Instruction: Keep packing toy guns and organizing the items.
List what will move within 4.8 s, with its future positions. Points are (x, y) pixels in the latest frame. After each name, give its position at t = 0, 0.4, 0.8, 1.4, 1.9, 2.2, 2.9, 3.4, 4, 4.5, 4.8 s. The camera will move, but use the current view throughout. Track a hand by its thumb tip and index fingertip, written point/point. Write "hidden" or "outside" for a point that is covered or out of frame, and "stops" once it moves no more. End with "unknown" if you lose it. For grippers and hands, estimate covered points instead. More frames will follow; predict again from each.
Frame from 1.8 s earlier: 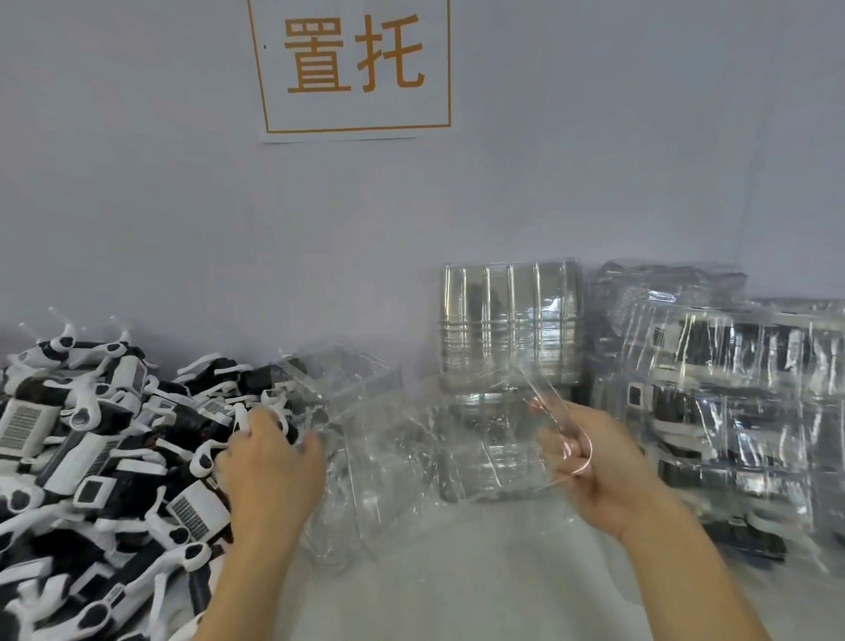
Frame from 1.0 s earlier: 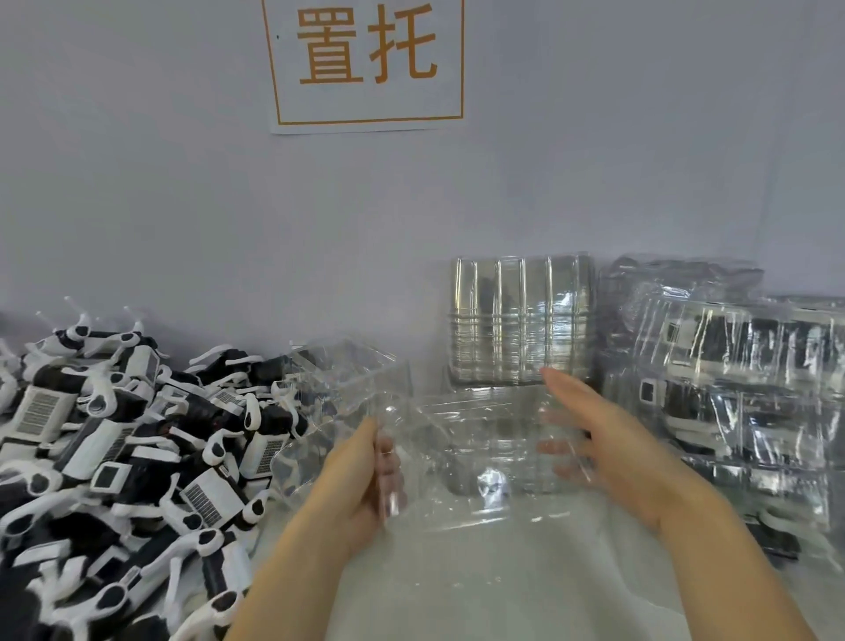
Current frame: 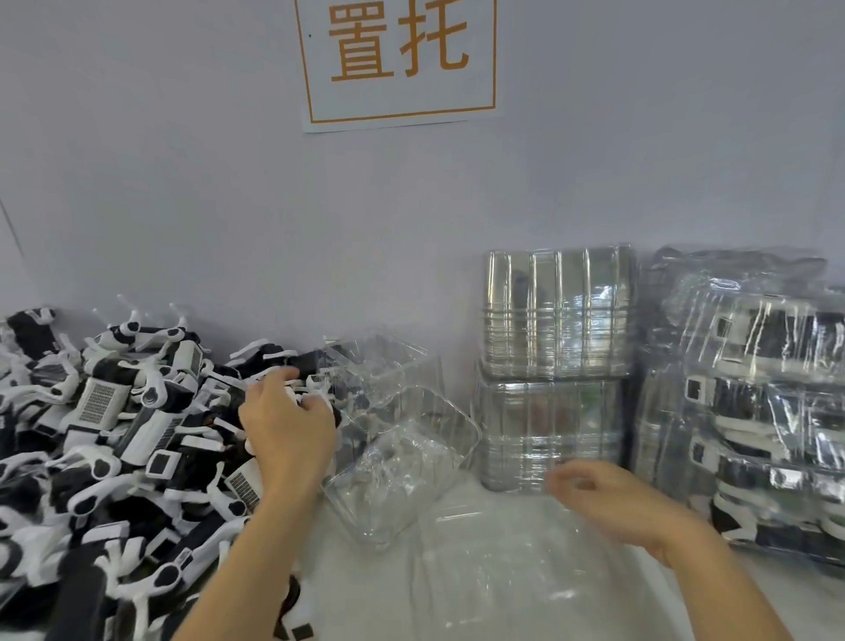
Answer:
black and white plastic toy: (306, 403) (308, 421) (307, 394) (418, 338) (525, 399) (540, 414) (518, 427) (502, 452) (500, 504) (508, 510) (513, 506)
left hand: (301, 401)/(295, 369) (322, 424)/(324, 400) (296, 343)/(287, 350) (364, 314)/(359, 292) (523, 440)/(508, 400) (475, 382)/(477, 380) (452, 383)/(469, 407) (437, 514)/(438, 498) (441, 493)/(435, 465) (443, 474)/(464, 462) (461, 471)/(468, 466)
right hand: (541, 472)/(538, 471) (551, 441)/(536, 433) (556, 423)/(535, 415) (484, 388)/(464, 382) (512, 363)/(491, 389) (512, 407)/(524, 399) (511, 447)/(505, 431) (496, 487)/(485, 447) (506, 540)/(490, 507) (497, 546)/(489, 506) (504, 543)/(488, 502)

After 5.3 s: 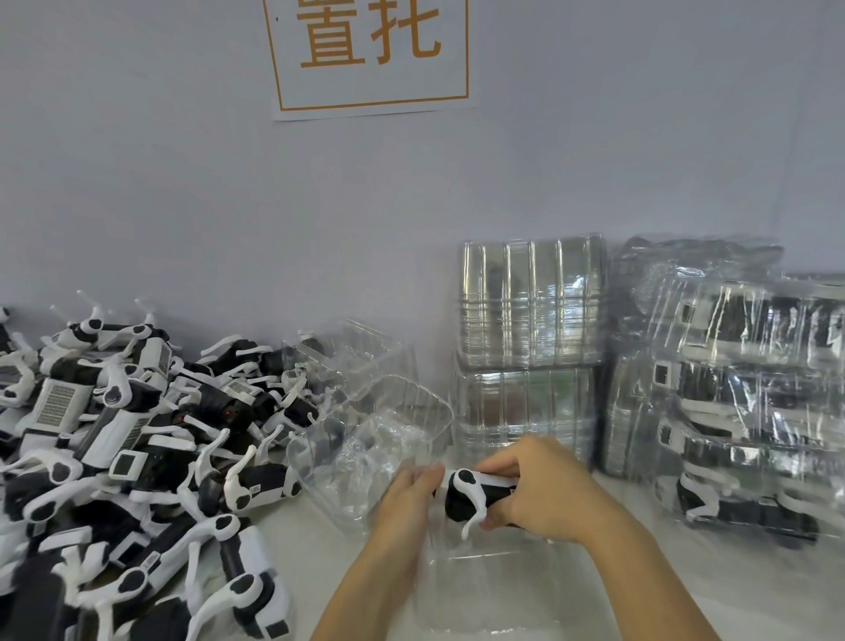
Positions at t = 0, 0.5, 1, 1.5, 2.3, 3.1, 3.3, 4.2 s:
black and white plastic toy: (486, 497) (487, 502) (485, 510) (480, 515) (482, 514) (504, 507) (503, 508) (488, 515)
left hand: (443, 470)/(450, 482) (441, 485)/(443, 473) (434, 504)/(442, 480) (433, 503)/(439, 476) (456, 478)/(448, 478) (453, 476)/(441, 469) stops
right hand: (475, 529)/(458, 489) (466, 524)/(458, 493) (474, 530)/(459, 483) (450, 516)/(439, 494) (454, 512)/(451, 499) (539, 494)/(528, 469) (541, 496)/(527, 475) (453, 496)/(491, 471)

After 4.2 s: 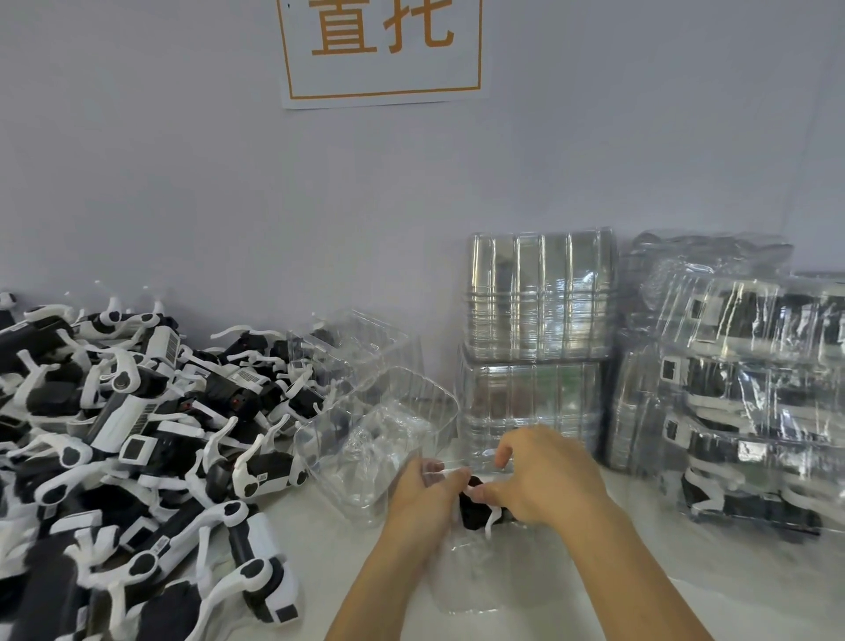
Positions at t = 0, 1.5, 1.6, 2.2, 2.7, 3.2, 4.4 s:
clear plastic blister tray: (510, 538) (519, 539) (520, 542) (518, 537) (515, 530) (525, 458) (444, 371)
black and white plastic toy: (494, 506) (523, 502) (524, 505) (532, 501) (530, 500) (538, 448) (450, 352)
left hand: (462, 464)/(447, 459) (487, 460)/(462, 462) (489, 470)/(455, 460) (529, 481)/(518, 436) (566, 548)/(533, 473) (578, 515)/(547, 427) (466, 412)/(447, 354)
right hand: (460, 487)/(497, 463) (537, 456)/(533, 446) (546, 469)/(545, 456) (544, 471)/(549, 452) (545, 467)/(547, 454) (544, 401)/(552, 373) (454, 396)/(471, 404)

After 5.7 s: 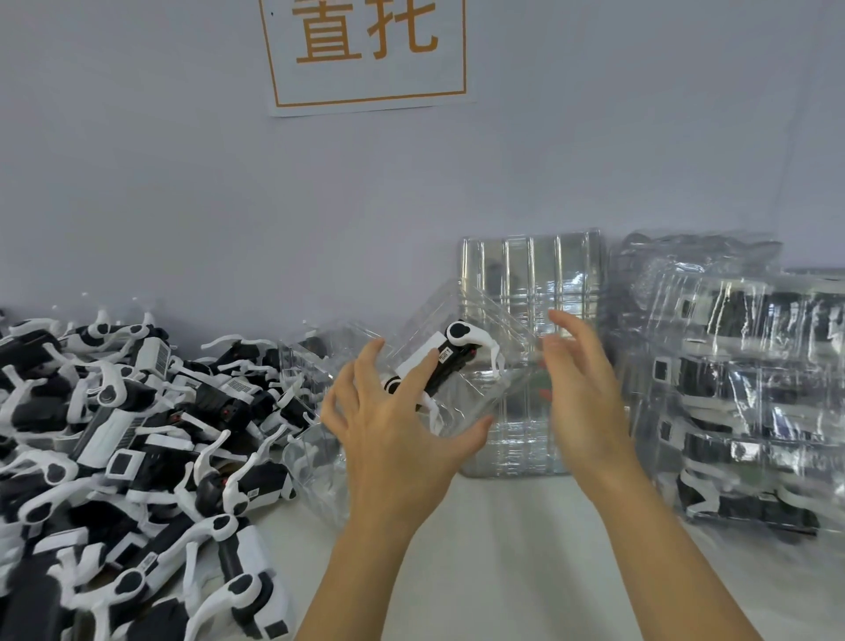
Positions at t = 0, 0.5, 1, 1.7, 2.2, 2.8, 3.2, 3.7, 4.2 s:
clear plastic blister tray: (446, 370) (389, 363) (392, 373) (403, 375) (451, 401) (450, 398) (482, 384) (512, 394) (516, 388)
black and white plastic toy: (438, 362) (409, 353) (408, 363) (420, 366) (471, 391) (468, 391) (465, 377) (495, 379) (505, 370)
left hand: (492, 419)/(444, 352) (364, 358)/(418, 369) (353, 377)/(445, 389) (361, 376)/(442, 383) (413, 389)/(455, 387) (414, 380)/(453, 386) (465, 375)/(457, 381) (534, 467)/(475, 397) (544, 474)/(499, 370)
right hand: (551, 333)/(540, 306) (443, 388)/(440, 370) (430, 415)/(426, 394) (448, 400)/(443, 405) (485, 343)/(486, 329) (483, 345)/(482, 332) (545, 316)/(517, 315) (525, 337)/(549, 312) (531, 346)/(572, 294)

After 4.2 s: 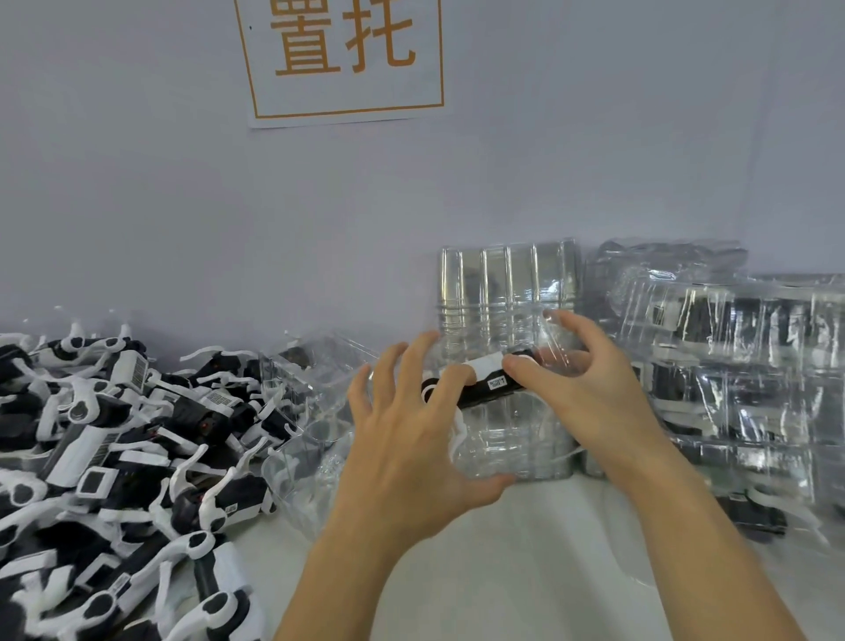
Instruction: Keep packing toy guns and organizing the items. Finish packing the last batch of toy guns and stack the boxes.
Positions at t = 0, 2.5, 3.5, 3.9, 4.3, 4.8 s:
clear plastic blister tray: (317, 366) (317, 366) (331, 375) (319, 307) (415, 345) (447, 376)
right hand: (505, 355)/(544, 304) (461, 479)/(446, 482) (459, 492)/(438, 484) (461, 422)/(444, 413) (476, 343)/(474, 353) (507, 361)/(505, 371)

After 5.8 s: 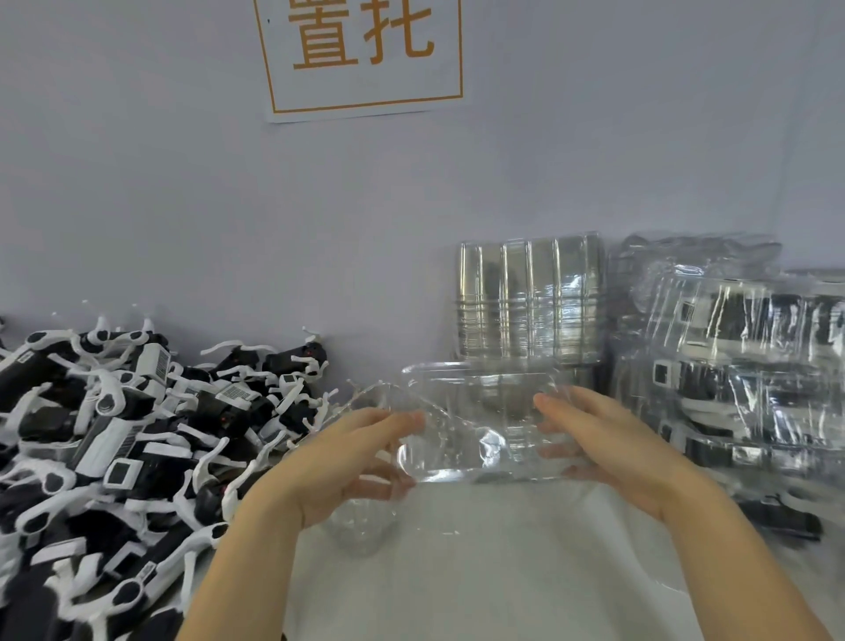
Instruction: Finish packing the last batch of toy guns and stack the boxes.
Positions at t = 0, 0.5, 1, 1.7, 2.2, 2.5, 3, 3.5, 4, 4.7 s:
clear plastic blister tray: (486, 426) (515, 522) (510, 570) (523, 570) (523, 570) (523, 570) (523, 570) (523, 570) (496, 557) (501, 548)
black and white plastic toy: (238, 489) (235, 494) (233, 498) (279, 370) (527, 361) (515, 381) (489, 423) (532, 420) (488, 467) (493, 490)
left hand: (432, 421)/(427, 431) (317, 384)/(328, 388) (246, 475)/(235, 466) (237, 400)/(247, 374) (503, 400)/(505, 406) (450, 360)/(439, 345) (448, 389)/(470, 390) (463, 499)/(462, 470) (425, 465)/(450, 480) (450, 450)/(456, 474)
right hand: (531, 394)/(540, 386) (549, 477)/(564, 476) (519, 481)/(551, 465) (502, 436)/(518, 394) (495, 363)/(491, 373) (500, 401)/(498, 388) (473, 448)/(470, 417) (522, 438)/(522, 422) (482, 493)/(480, 465) (485, 514)/(480, 490)

